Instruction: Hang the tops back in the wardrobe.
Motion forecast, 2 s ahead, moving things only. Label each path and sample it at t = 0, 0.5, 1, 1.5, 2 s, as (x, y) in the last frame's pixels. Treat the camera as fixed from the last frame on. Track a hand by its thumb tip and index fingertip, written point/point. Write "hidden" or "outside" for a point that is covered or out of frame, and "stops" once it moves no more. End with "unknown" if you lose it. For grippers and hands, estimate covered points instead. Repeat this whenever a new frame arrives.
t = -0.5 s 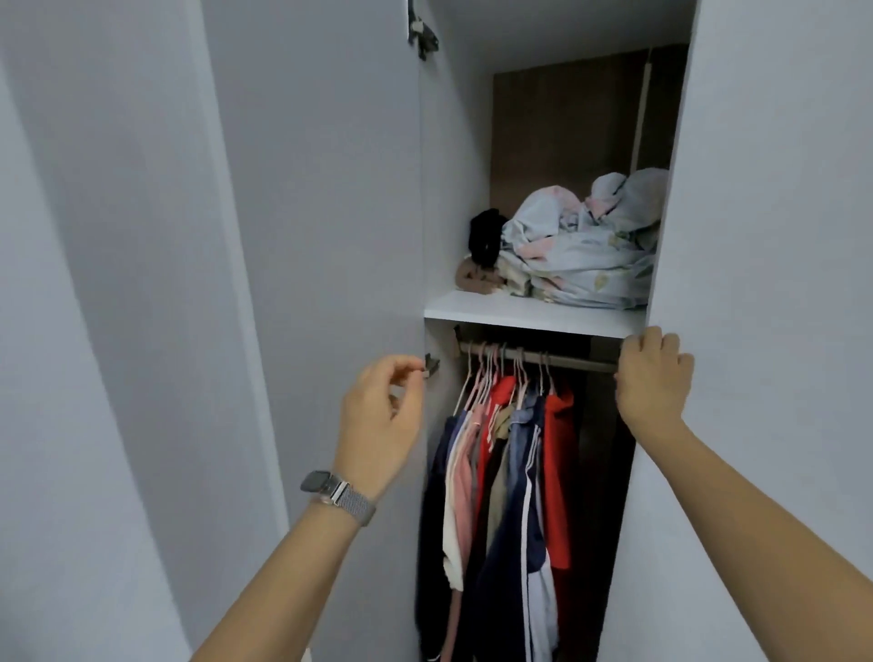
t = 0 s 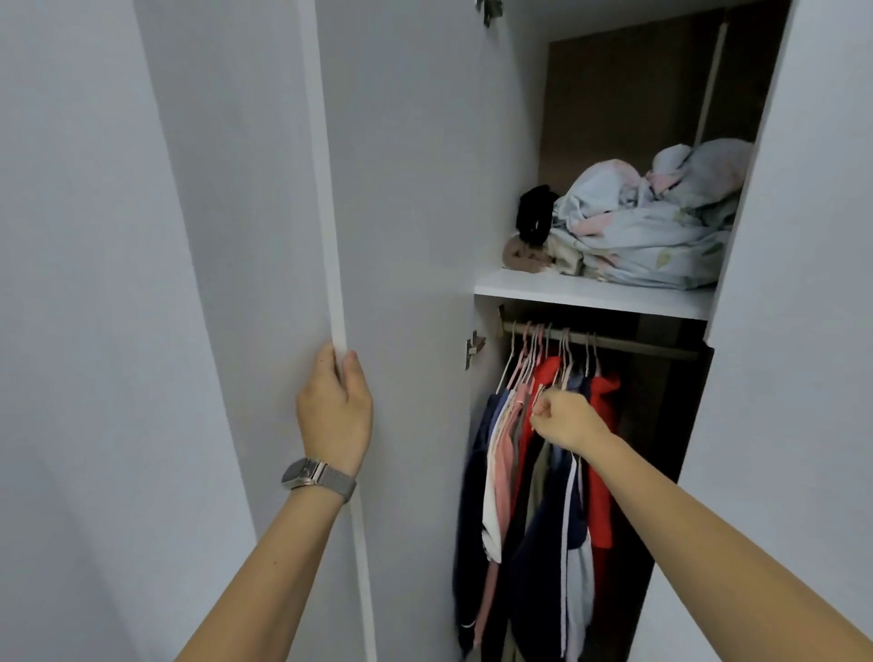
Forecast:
white hinged wardrobe door: (406, 328) (549, 319) (571, 305) (566, 301) (561, 296)
left hand: (344, 354)/(348, 378) (582, 400)/(600, 348) (624, 394)/(665, 345) (629, 380)/(668, 339) (632, 388)/(660, 346)
right hand: (542, 417)/(537, 419) (722, 433)/(722, 426) (770, 448)/(770, 437) (764, 461)/(764, 449) (793, 478)/(792, 466)

